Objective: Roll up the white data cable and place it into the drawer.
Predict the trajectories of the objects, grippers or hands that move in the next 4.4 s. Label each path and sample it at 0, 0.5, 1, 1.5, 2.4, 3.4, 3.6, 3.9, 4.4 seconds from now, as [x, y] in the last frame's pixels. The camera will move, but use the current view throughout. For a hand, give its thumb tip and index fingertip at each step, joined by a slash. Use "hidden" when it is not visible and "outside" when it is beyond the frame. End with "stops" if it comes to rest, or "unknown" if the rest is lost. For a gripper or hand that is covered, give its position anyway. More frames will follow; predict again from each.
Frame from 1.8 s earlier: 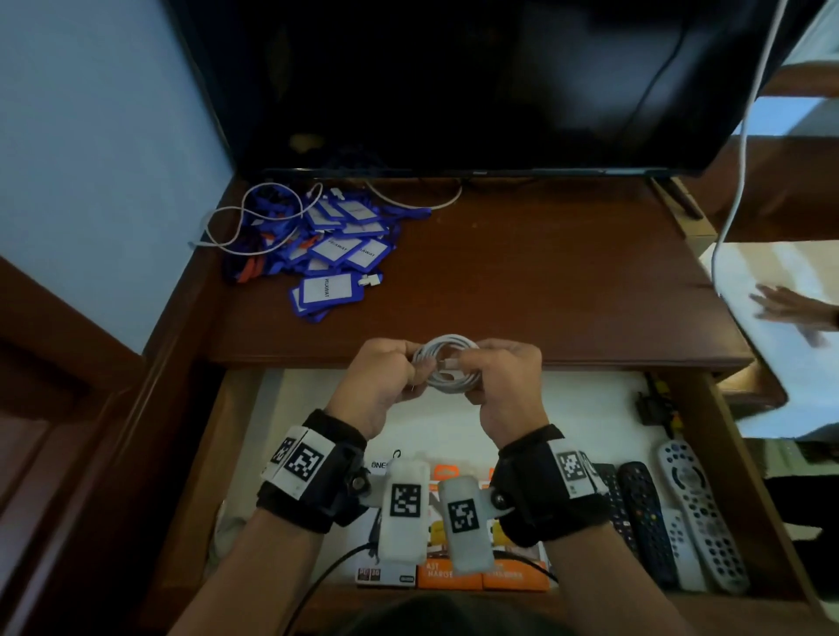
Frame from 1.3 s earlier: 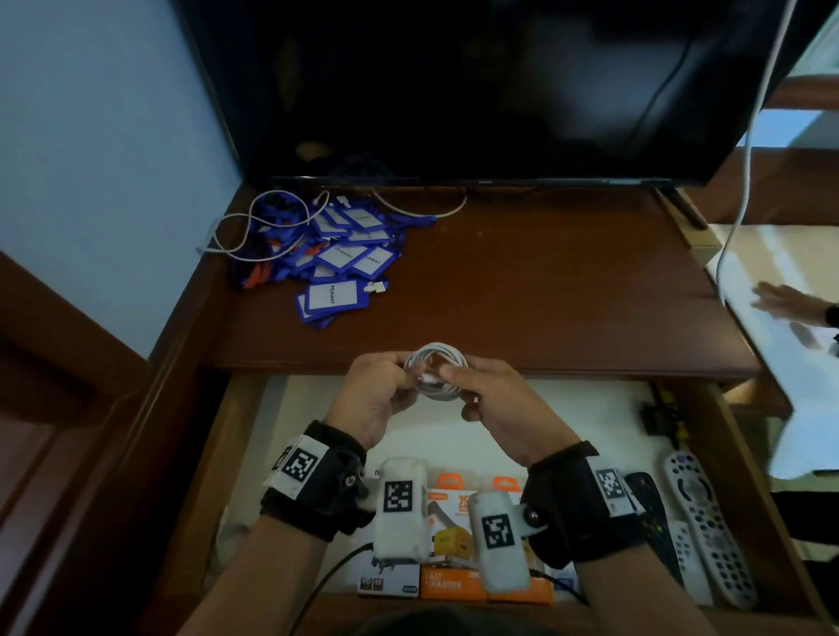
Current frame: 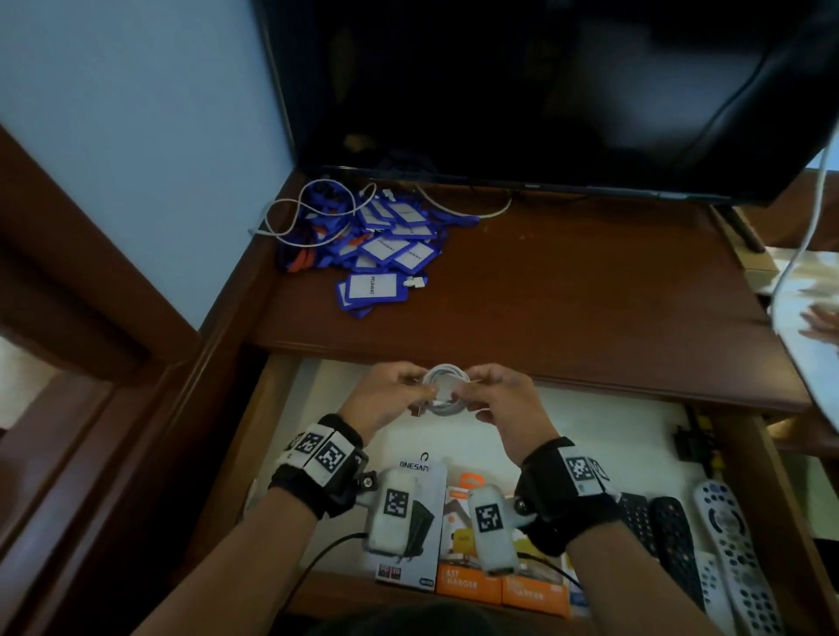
white data cable: [446, 389] [297, 448] [285, 446] [273, 462] [277, 472] stops
white data cable: [312, 215] [312, 215] [312, 215] [312, 215] [335, 248] [554, 275] [600, 284] [609, 329] [562, 360]
left hand: [439, 389]/[439, 382] [307, 433]/[303, 430] [290, 435]/[288, 427] [278, 441]/[278, 443] [297, 377]/[303, 350] [369, 242]/[372, 238] [351, 226]/[352, 225] [376, 262]/[369, 263] [451, 360]/[451, 393]
right hand: [454, 387]/[461, 380] [406, 354]/[405, 357] [349, 281]/[359, 270] [275, 264]/[285, 239] [352, 267]/[373, 285] [606, 281]/[601, 293] [660, 288]/[657, 310] [659, 352]/[667, 374] [586, 412]/[633, 396]

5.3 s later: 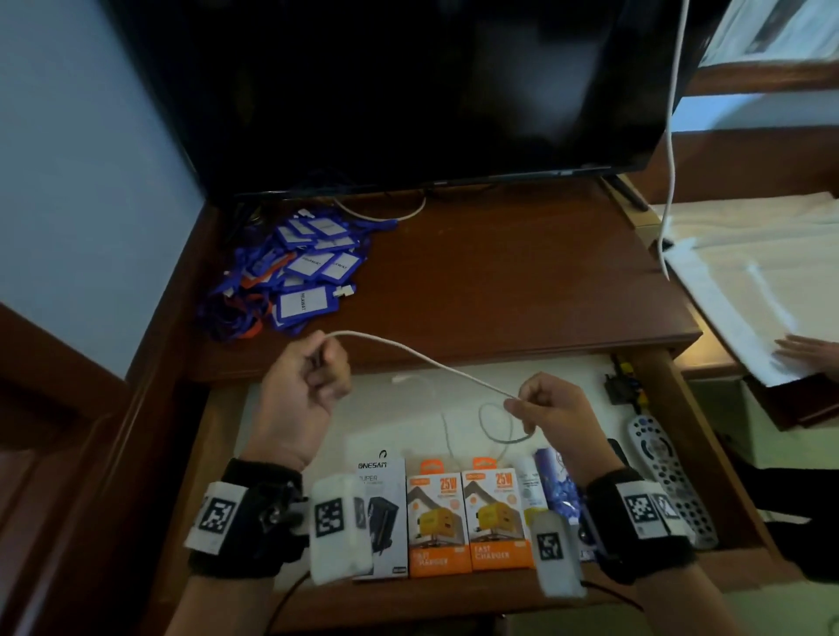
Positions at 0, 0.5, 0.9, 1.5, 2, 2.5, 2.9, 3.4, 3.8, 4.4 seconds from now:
white data cable: [452, 371] [401, 416] [420, 392] [397, 370] [364, 357] [361, 359] [328, 340] [291, 369] [357, 364] [388, 386]
left hand: [320, 335]/[328, 359] [370, 343]/[395, 347] [388, 378]/[416, 393] [343, 337]/[346, 373] [333, 333]/[325, 369] [330, 334]/[332, 367] [260, 327]/[249, 359] [236, 310]/[251, 329] [346, 343]/[368, 370] [379, 346]/[372, 385]
right hand: [504, 404]/[522, 409] [421, 426]/[427, 428] [411, 368]/[413, 376] [405, 333]/[416, 339] [371, 340]/[383, 357] [384, 325]/[380, 349] [397, 365]/[409, 369] [354, 428]/[356, 440] [379, 360]/[381, 382] [406, 349]/[404, 378]

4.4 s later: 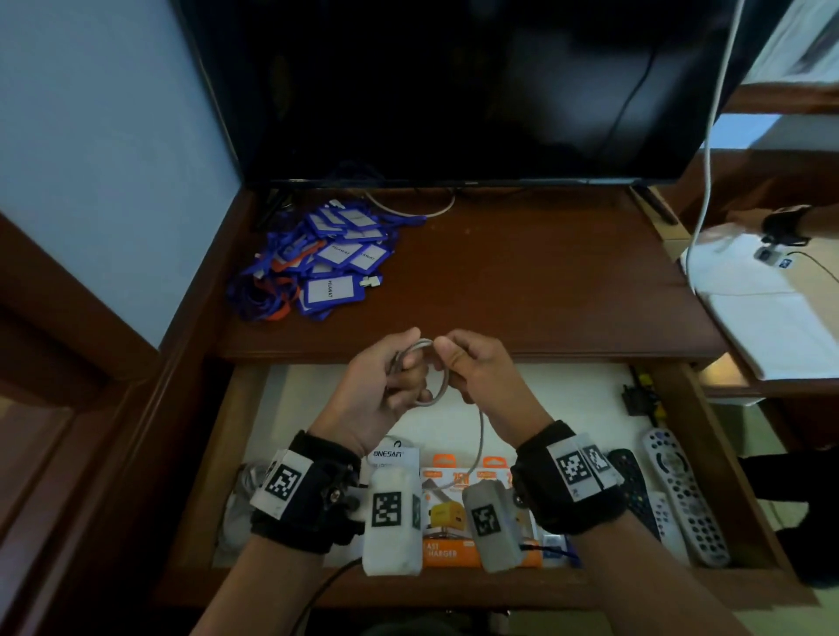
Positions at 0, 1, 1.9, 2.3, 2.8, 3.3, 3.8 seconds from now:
white data cable: [422, 371] [341, 334] [404, 383] [354, 336] [371, 340] [419, 371] [408, 321]
left hand: [415, 331]/[407, 368] [296, 283]/[328, 295] [402, 338]/[419, 375] [319, 305]/[323, 334] [362, 312]/[387, 332] [424, 332]/[437, 361] [397, 287]/[403, 313]
right hand: [440, 337]/[437, 365] [367, 399]/[381, 403] [402, 345]/[438, 344] [451, 353]/[469, 354] [401, 383]/[406, 391] [422, 342]/[439, 345] [471, 330]/[479, 336]

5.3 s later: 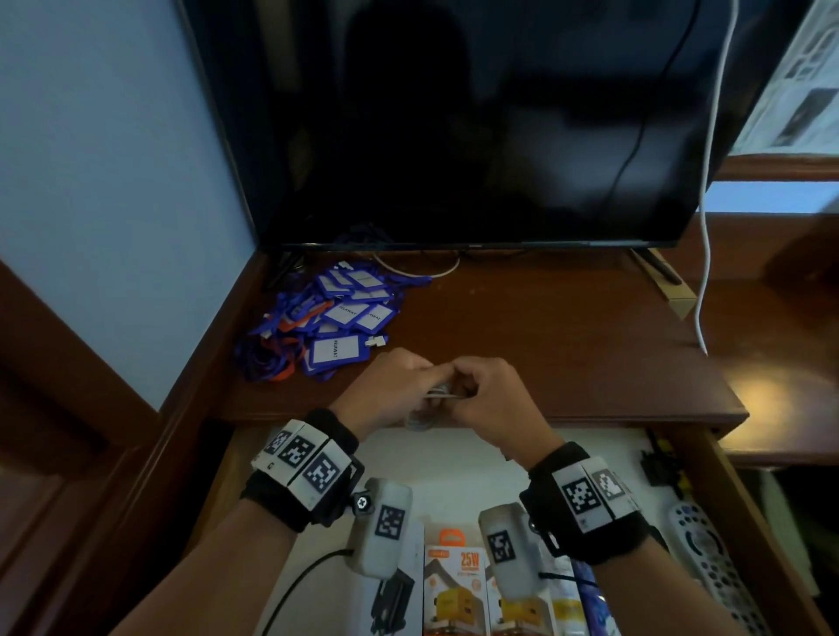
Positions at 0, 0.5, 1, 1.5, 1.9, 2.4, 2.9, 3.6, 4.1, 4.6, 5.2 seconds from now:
white data cable: [430, 404] [431, 302] [421, 209] [450, 52] [461, 63] [435, 92] [421, 167] [423, 304] [416, 320] [418, 332] [409, 331]
left hand: [458, 362]/[442, 399] [449, 299]/[445, 262] [423, 201]/[443, 181] [458, 42]/[471, 26] [462, 44]/[481, 29] [436, 72]/[446, 59] [423, 147]/[426, 131] [415, 287]/[426, 274] [414, 296]/[420, 293] [413, 322]/[418, 303] [405, 324]/[398, 302]
right hand: [426, 403]/[442, 398] [439, 303]/[448, 307] [434, 192]/[446, 165] outside outside/[494, 2] [439, 34]/[443, 52] [435, 161]/[438, 149] [434, 294]/[429, 293] [427, 308]/[434, 286] [418, 342]/[416, 291] [424, 331]/[435, 340]

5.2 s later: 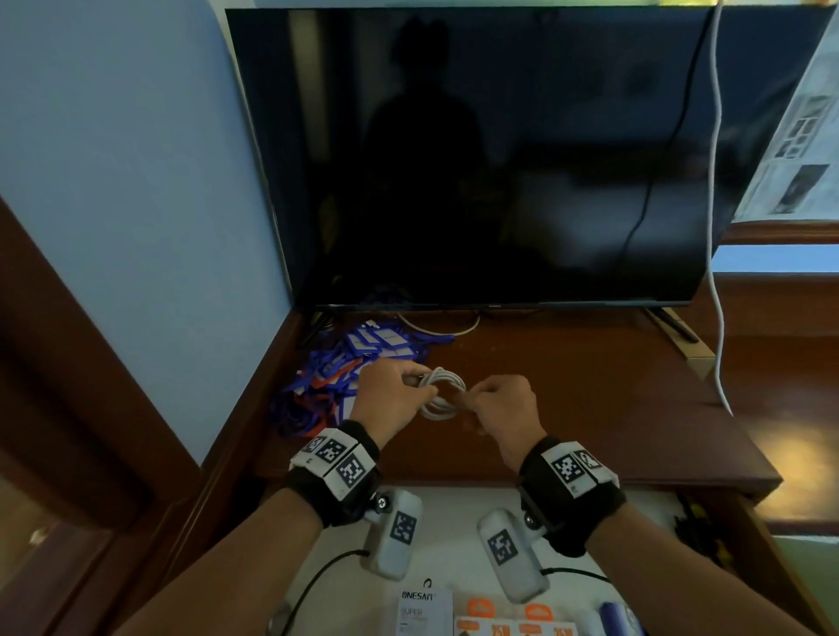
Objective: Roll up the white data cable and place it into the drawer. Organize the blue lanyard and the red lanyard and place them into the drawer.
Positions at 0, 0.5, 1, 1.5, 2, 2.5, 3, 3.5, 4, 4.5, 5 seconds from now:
white data cable: [440, 393] [439, 418] [423, 430] [361, 444] [321, 453] [303, 480] [280, 521] [257, 558] [272, 553] [276, 535] [275, 520]
left hand: [436, 387]/[429, 366] [434, 410]/[440, 393] [419, 426]/[422, 413] [375, 431]/[383, 425] [355, 437]/[361, 434] [343, 460]/[349, 453] [325, 502]/[327, 493] [282, 538]/[285, 532] [290, 551]/[288, 551] [294, 553]/[301, 538] [294, 547]/[293, 545]
right hand: [454, 393]/[465, 403] [457, 435]/[469, 438] [442, 429]/[446, 426] [388, 443]/[384, 444] [366, 443]/[367, 448] [351, 475]/[351, 475] [344, 502]/[354, 497] [363, 527]/[369, 535] [366, 476]/[362, 482] [360, 433]/[366, 388] [348, 351]/[364, 327]

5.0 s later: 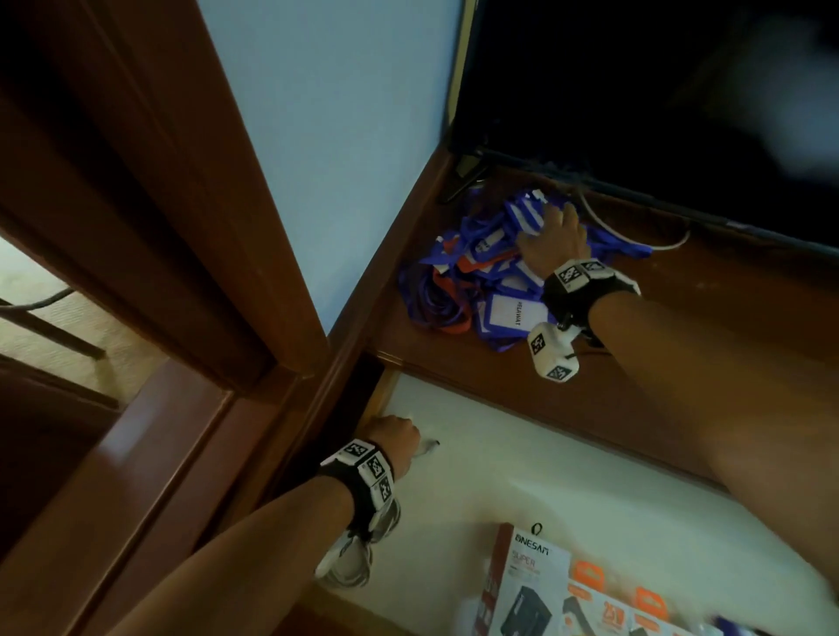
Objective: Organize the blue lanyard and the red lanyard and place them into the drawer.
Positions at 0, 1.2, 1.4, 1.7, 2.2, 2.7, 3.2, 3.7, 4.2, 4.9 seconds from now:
white data cable: [417, 443] hidden hidden hidden [407, 512] [407, 512] [407, 512] [407, 512] hidden hidden
blue lanyard with badge holder: hidden hidden hidden [531, 254] [537, 288] [540, 280] [553, 304] outside [752, 480] outside
pile of blue and red lanyards: [496, 268] [503, 272] [503, 271] [506, 285] [509, 289] [502, 285] [503, 286] [523, 300] [541, 305] [541, 305]
left hand: [406, 442]/[401, 435] [405, 536]/[426, 482] [394, 525]/[420, 473] [405, 536]/[423, 467] [490, 341]/[476, 286] [491, 334]/[477, 282] [489, 334]/[475, 285] [488, 327]/[480, 312] [593, 451]/[609, 411] [582, 434]/[590, 441]
right hand: [520, 236]/[548, 206] [495, 277]/[503, 252] [499, 278]/[510, 256] [506, 315]/[516, 278] [529, 322]/[545, 292] [532, 308]/[567, 263] [593, 336]/[600, 321] [830, 387]/outside [765, 506]/[782, 496] outside

